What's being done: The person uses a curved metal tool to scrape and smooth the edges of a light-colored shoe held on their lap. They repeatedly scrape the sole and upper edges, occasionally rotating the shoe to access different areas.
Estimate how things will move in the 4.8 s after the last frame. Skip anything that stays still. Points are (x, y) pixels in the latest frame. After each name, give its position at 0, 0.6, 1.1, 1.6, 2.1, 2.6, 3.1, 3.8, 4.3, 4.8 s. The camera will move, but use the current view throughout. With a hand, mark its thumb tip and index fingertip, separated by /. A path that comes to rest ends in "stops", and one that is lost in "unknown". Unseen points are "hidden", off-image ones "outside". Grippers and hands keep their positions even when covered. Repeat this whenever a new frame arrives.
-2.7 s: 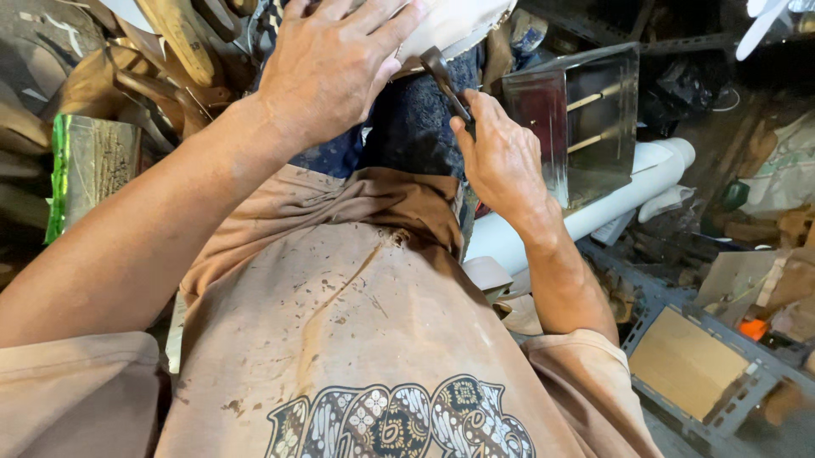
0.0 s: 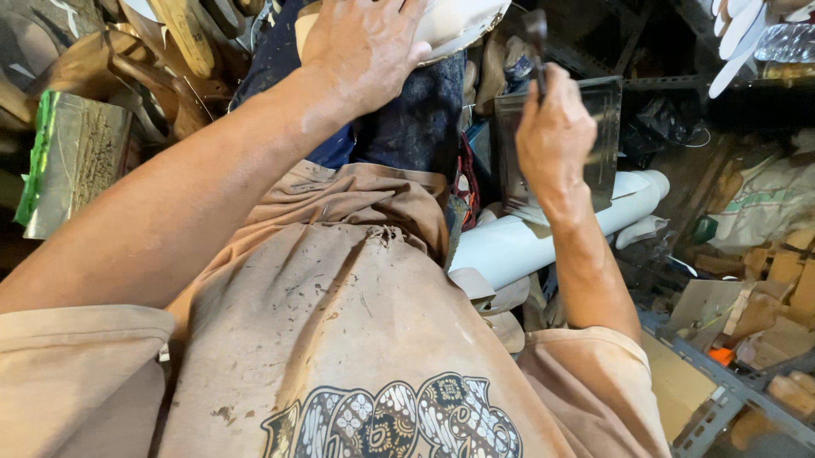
cream shoe on a wooden last: hidden (415, 28) (413, 25) (411, 21) (418, 28) (429, 46) (408, 44) (405, 51) stops
dark metal pincers: (539, 64) (472, 92) (488, 90) (478, 81) (471, 103) (433, 209) stops
cobbler's hammer with wooden handle: hidden hidden hidden hidden hidden outside outside (570, 52) (575, 30) (467, 79)
right hand: (534, 84)/(547, 70) (476, 121)/(482, 86) (485, 105)/(488, 94) (496, 104)/(498, 88) (474, 114)/(482, 107) (466, 162)/(455, 148) outside (523, 69)/(517, 61) (525, 50)/(515, 70) (450, 97)/(450, 98)

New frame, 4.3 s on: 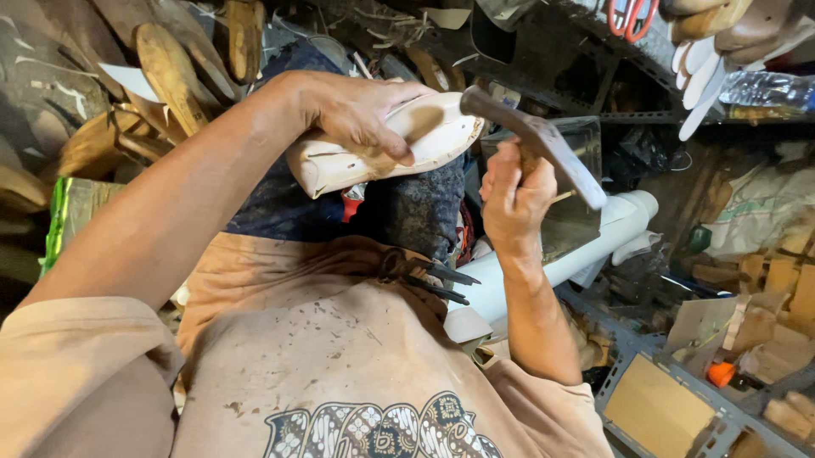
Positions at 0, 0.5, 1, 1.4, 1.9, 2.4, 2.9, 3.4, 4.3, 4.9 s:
cream shoe on a wooden last: (388, 142) (386, 139) (391, 141) (385, 137) (383, 137) (404, 216) (392, 170) (399, 174) (409, 172) (411, 171)
cobbler's hammer with wooden handle: (535, 142) (440, 189) (390, 184) (432, 191) (493, 138) (558, 208) (539, 215) (539, 170) (500, 228) (544, 223)
left hand: (410, 166)/(439, 102) (419, 101)/(431, 96) (420, 100)/(434, 105) (418, 99)/(433, 97) (414, 95)/(426, 93) (376, 262)/(395, 179) (396, 209)/(392, 162) (408, 208)/(403, 172) (418, 195)/(401, 161) (415, 198)/(406, 161)
right hand: (495, 148)/(488, 162) (430, 195)/(431, 191) (395, 199)/(397, 188) (409, 191)/(416, 189) (487, 150)/(482, 165) (539, 211)/(539, 199) (499, 222)/(489, 211) (478, 186)/(476, 189) (455, 233)/(453, 224) (496, 217)/(499, 206)

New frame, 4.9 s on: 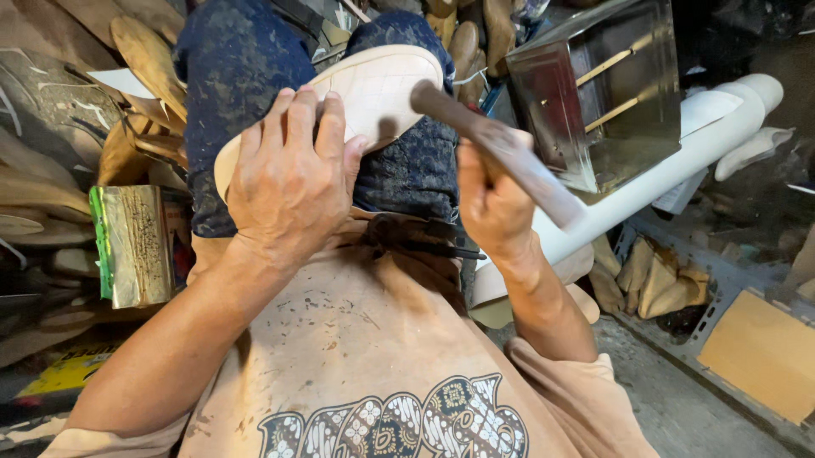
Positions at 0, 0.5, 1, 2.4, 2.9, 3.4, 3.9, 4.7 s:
cream shoe on a wooden last: (344, 108) (331, 113) (283, 105) (278, 106) (289, 123) (288, 180) (195, 130) (239, 162)
cobbler's hammer with wooden handle: (497, 146) (574, 29) hidden outside stops
left hand: (359, 142)/(331, 97) (379, 211)/(375, 183) (289, 150)/(280, 97) (188, 65)/(296, 41) (203, 86)/(326, 60) (264, 131)/(317, 123) (212, 138)/(140, 96) (246, 239)/(208, 183)
right hand: (467, 147)/(473, 132) (544, 40)/(550, 52) outside (370, 209)/(351, 158) (377, 208)/(361, 170) (315, 237)/(316, 212) (255, 123)/(225, 74) (416, 236)/(433, 219)

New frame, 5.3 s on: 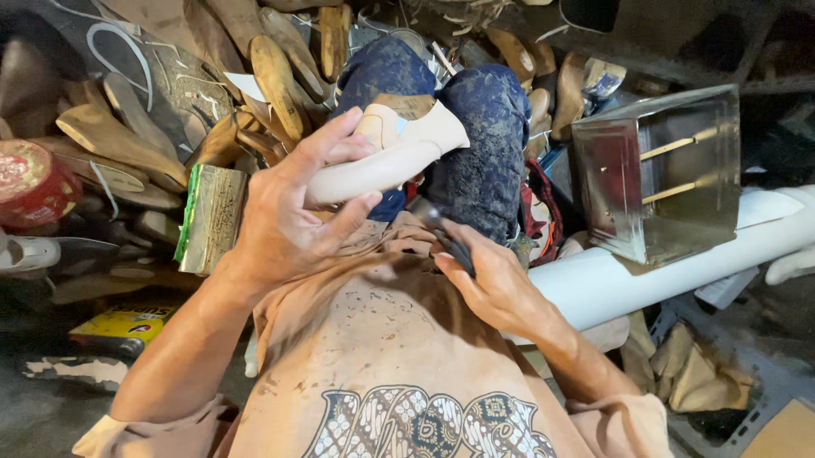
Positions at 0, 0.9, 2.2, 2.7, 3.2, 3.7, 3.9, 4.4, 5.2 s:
cream shoe on a wooden last: (388, 153) (399, 152) (389, 123) (421, 212) (424, 216) (427, 151) (418, 139) (418, 141) (420, 150)
dark metal pincers: (452, 242) (448, 248) (542, 271) (487, 274) (487, 274) (487, 274) (471, 262) (508, 294) (390, 248)
left hand: (372, 196)/(348, 114) (381, 188)/(363, 123) (253, 100)/(272, 96) (396, 170)/(395, 163) (410, 181)/(411, 172) (363, 179)/(364, 128) (373, 185)/(359, 124) (378, 182)/(369, 146) (376, 192)/(384, 150)
right hand: (442, 259)/(435, 223) (450, 267)/(452, 248) (565, 260)/(513, 260) (428, 183)/(412, 143) (448, 161)/(438, 167) (517, 240)/(524, 233) (490, 266)/(502, 252) (565, 281)/(535, 246) (440, 241)/(443, 213)

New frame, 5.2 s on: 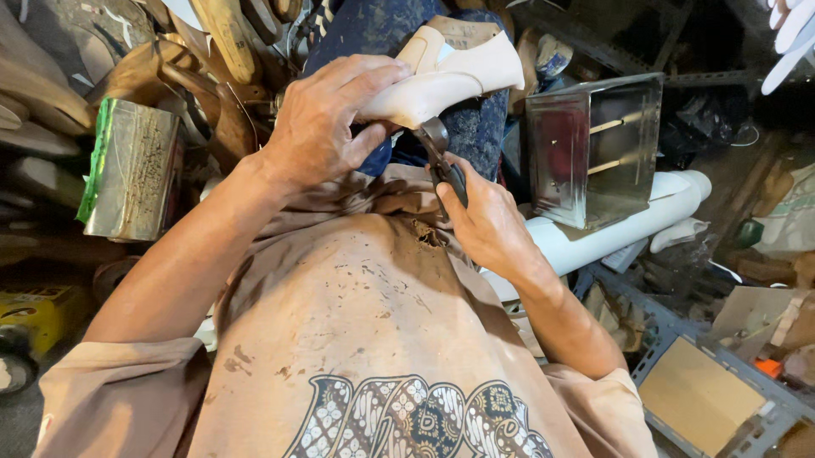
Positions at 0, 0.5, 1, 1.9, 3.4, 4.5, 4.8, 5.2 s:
cream shoe on a wooden last: (439, 76) (449, 85) (453, 48) (460, 51) (417, 106) (405, 102) (409, 103) (402, 89)
dark metal pincers: (446, 165) (458, 185) (460, 106) (444, 140) (452, 223) stops
cobbler's hammer with wooden handle: hidden hidden hidden hidden outside (495, 122) (503, 140) (525, 92)
left hand: (379, 126)/(402, 71) (379, 139)/(414, 88) (405, 88)/(420, 31) (390, 105)/(414, 42) (395, 91)/(386, 60) (379, 100)/(382, 39) (376, 103)/(379, 43) (377, 82)/(364, 29)
right hand: (444, 185)/(443, 158) (449, 205)/(436, 192) (455, 148)/(444, 146) (442, 155)/(436, 158) outside (461, 135)/(462, 134) (474, 138)/(474, 147) (514, 109)/(510, 87)

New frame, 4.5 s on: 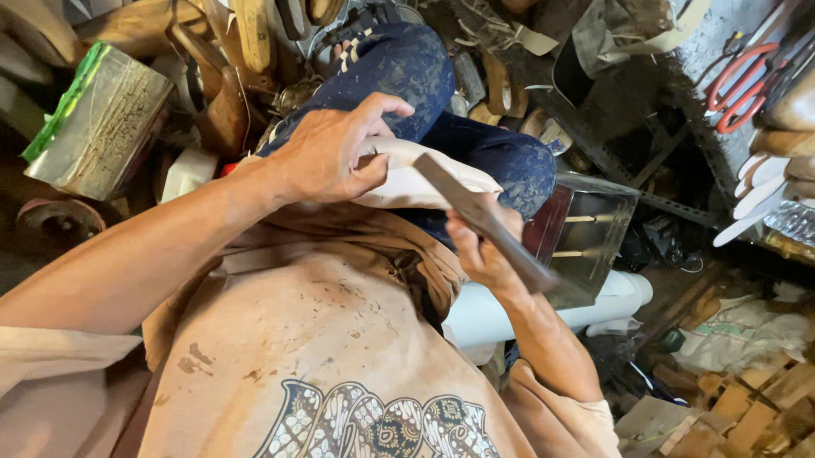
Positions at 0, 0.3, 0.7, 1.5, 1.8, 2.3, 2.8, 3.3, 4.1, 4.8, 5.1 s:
cream shoe on a wooden last: (407, 176) (412, 177) (408, 167) (402, 172) (416, 180) (454, 138) (502, 171) (489, 176) (515, 183) (501, 180) (490, 156)
dark metal pincers: (418, 286) (418, 286) (418, 286) (418, 286) (418, 286) (418, 286) (490, 307) (542, 263) (471, 257) (561, 322) (480, 277)
cobbler's hammer with wooden handle: (484, 223) (485, 247) (518, 215) (439, 206) (737, 106) (743, 88) hidden hidden hidden hidden hidden
left hand: (384, 166)/(405, 112) (380, 166)/(401, 113) (387, 153)/(391, 101) (354, 112)/(363, 130) (396, 204)/(388, 128) (419, 161)/(436, 100) (471, 166)/(484, 121) (445, 186)/(479, 127) (471, 182)/(503, 136) (453, 190)/(493, 144) (455, 147)/(470, 97)
right hand: (450, 221)/(451, 217) (460, 234)/(458, 237) (504, 222)/(507, 202) (439, 221)/(416, 241) (711, 109)/(718, 92) (554, 203)/(553, 202) (517, 303)/(454, 267) (492, 281)/(519, 229) (447, 273)/(442, 269) (551, 335)/(509, 329) (483, 291)/(450, 290)

